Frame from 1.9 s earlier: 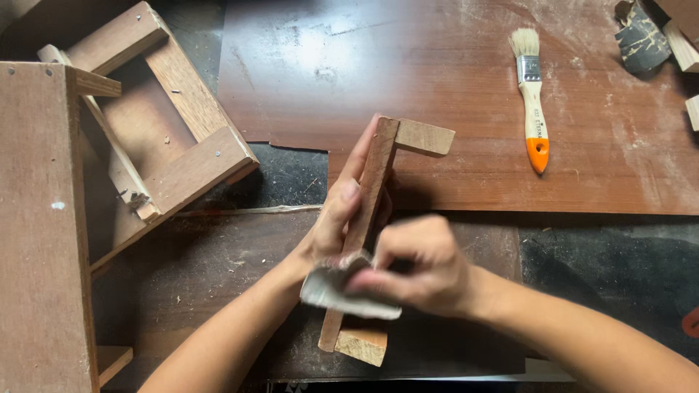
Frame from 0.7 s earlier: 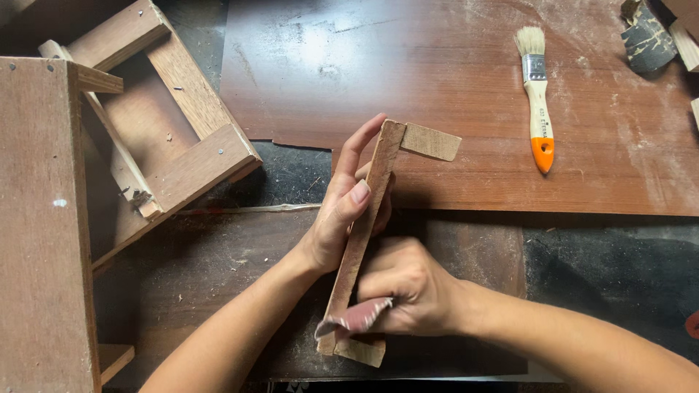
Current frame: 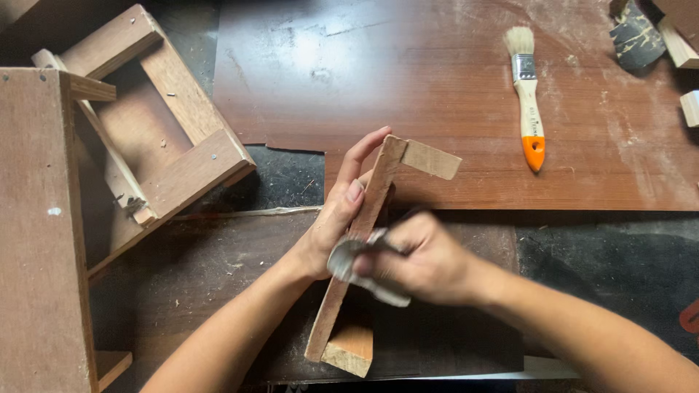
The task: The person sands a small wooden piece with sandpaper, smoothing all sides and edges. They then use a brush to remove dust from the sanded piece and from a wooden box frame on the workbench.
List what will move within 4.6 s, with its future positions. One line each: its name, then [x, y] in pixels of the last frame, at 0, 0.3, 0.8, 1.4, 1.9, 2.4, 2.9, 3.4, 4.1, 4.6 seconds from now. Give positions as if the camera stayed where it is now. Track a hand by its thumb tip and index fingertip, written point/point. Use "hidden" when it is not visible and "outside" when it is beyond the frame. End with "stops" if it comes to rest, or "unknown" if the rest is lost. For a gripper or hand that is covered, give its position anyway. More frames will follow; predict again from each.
maroon sandpaper with pale backing: [363, 267] [372, 257] [353, 280] [369, 248] [366, 254] [388, 238] [371, 277] [380, 214] [350, 303] [343, 278]
left hand: [359, 190]/[383, 128] [361, 192]/[382, 131] [355, 194]/[386, 133] [359, 196]/[387, 133] [353, 212]/[389, 141] [359, 198]/[389, 141] [360, 200]/[389, 137] [352, 197]/[375, 133] [343, 188]/[372, 130] [339, 192]/[372, 132]
right hand: [362, 257]/[375, 278] [361, 249]/[375, 275] [351, 266]/[383, 293] [371, 233]/[370, 268] [360, 238]/[389, 288] [390, 223]/[372, 228] [364, 259]/[374, 285] [364, 204]/[357, 238] [342, 293]/[335, 305] [347, 279]/[334, 295]

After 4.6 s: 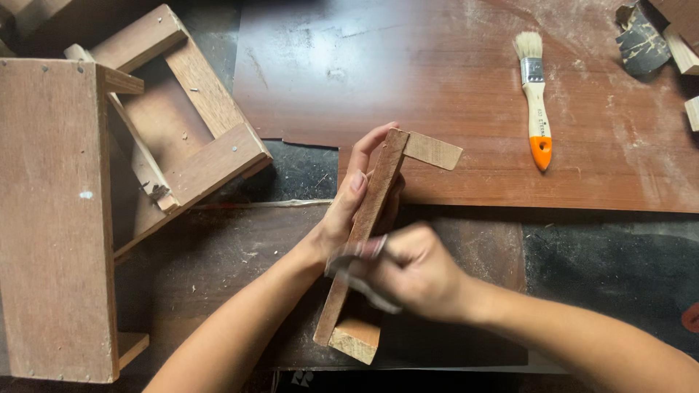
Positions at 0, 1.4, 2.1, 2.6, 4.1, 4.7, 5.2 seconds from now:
maroon sandpaper with pale backing: [358, 271] [355, 264] [373, 230] [357, 272] [386, 215] [336, 298] [334, 322]
left hand: [361, 184]/[393, 127] [362, 184]/[392, 126] [360, 194]/[397, 129] [363, 189]/[407, 132] [356, 191]/[401, 135] [354, 189]/[401, 133] [354, 195]/[404, 137]
right hand: [362, 272]/[349, 287] [361, 274]/[355, 287] [366, 237]/[371, 273] [359, 264]/[359, 289] [384, 214]/[377, 243] [346, 300]/[335, 295] [339, 327]/[349, 325]

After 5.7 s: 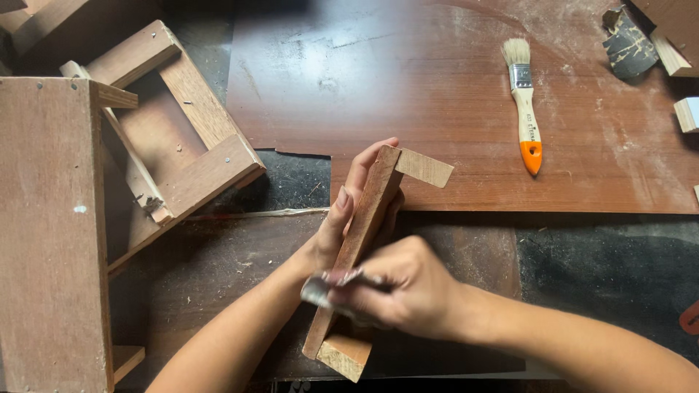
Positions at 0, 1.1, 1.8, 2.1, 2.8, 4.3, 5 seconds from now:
small wooden plank with two block feet: [353, 251] [358, 253] [362, 260] [359, 259] [329, 230] [150, 188] [108, 184]
maroon sandpaper with pale backing: [339, 291] [372, 243] [416, 209] [413, 205] [362, 255] [370, 236] [370, 236]
left hand: [348, 199]/[389, 142] [365, 205]/[390, 141] [379, 210]/[395, 143] [376, 219]/[390, 141] [287, 220]/[279, 132] [151, 294]/[52, 269] [297, 297]/[228, 262]
right hand: [334, 292]/[333, 298] [374, 246]/[375, 257] [416, 203]/[408, 222] [408, 200]/[401, 223] [365, 284]/[357, 262] [148, 275]/[68, 191] [260, 267]/[245, 172]

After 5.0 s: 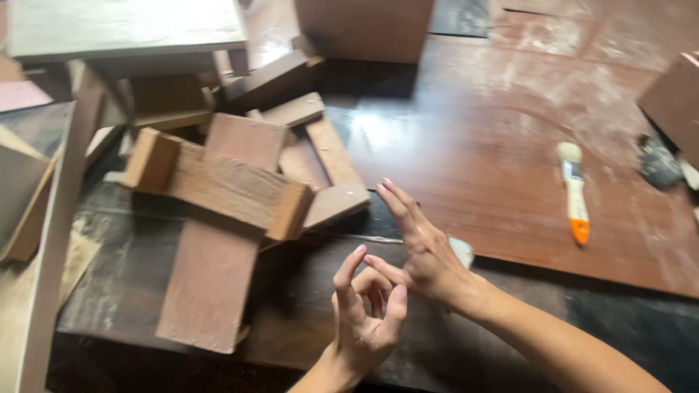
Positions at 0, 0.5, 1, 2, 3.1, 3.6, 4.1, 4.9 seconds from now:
shallow wooden box frame: hidden outside outside outside outside [652, 301] [585, 307] [657, 326]
plywood piece with protruding nails and blocks: hidden outside outside outside outside [632, 286] [564, 298] outside
left hand: [398, 288]/[359, 248] [629, 335]/[632, 276] outside outside outside/[680, 203] [545, 238]/[547, 225] [477, 241]/[481, 241] [681, 297]/[682, 290]
right hand: [366, 262]/[382, 187] [599, 327]/[651, 266] outside outside outside [608, 339]/[607, 314] [522, 371]/[548, 333] outside

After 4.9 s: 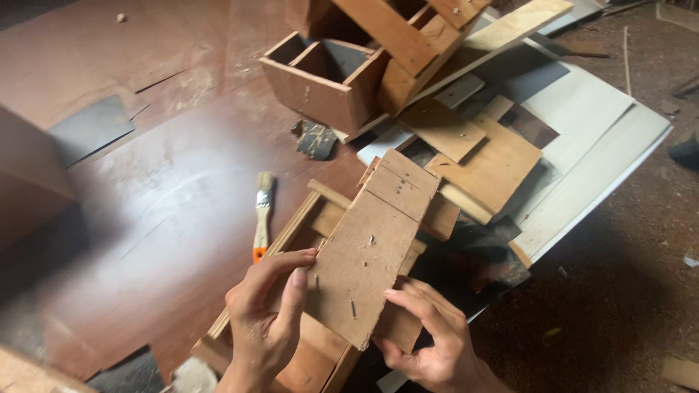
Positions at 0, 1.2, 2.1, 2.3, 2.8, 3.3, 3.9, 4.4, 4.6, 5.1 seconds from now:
paintbrush with orange-tipped handle: [262, 218] [262, 218] [262, 218] [262, 218] [262, 218] [269, 231] [193, 338] [226, 334] [199, 311] [241, 276]
shallow wooden box frame: [308, 300] [301, 286] [249, 377] [244, 376] [246, 368] [244, 361] [234, 368] stops
plywood piece with protruding nails and blocks: [371, 246] [417, 158] stops
left hand: [299, 272]/[307, 258] [300, 299]/[271, 251] [185, 348]/[179, 332] [161, 346]/[148, 335] [137, 386]/[136, 350] [135, 350]/[141, 335] [124, 365]/[133, 340] [120, 366]/[134, 340] stops
right hand: [379, 336]/[392, 292] [362, 250]/[363, 221] [272, 300]/[259, 259] [249, 297]/[239, 244] [267, 241]/[240, 228] [264, 242]/[249, 231] [184, 334]/[183, 333] [219, 317]/[222, 321] [212, 320]/[212, 302] [244, 260]/[238, 258]

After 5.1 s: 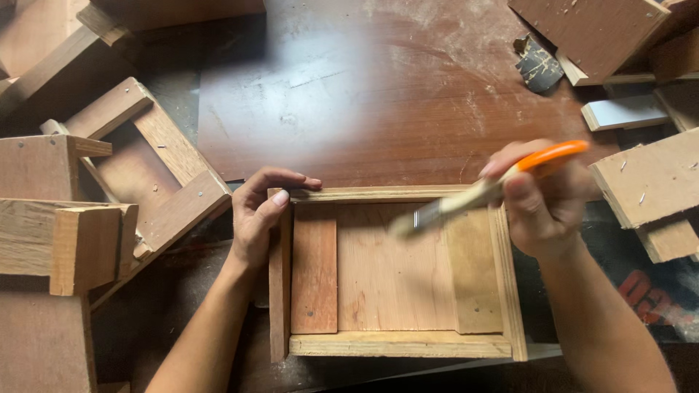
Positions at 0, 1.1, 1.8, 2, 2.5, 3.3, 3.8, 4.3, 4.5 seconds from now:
paintbrush with orange-tipped handle: [475, 194] [500, 176] [466, 200] [478, 214] [444, 242] [430, 240] [436, 199] [456, 221] [415, 243]
right hand: [511, 182]/[492, 173] [541, 191]/[536, 171] [484, 201]/[470, 187] [508, 196]/[484, 191] [454, 241]/[439, 234] [436, 238]/[427, 234] [452, 207]/[443, 195] [486, 224]/[471, 207] [425, 234]/[414, 227]

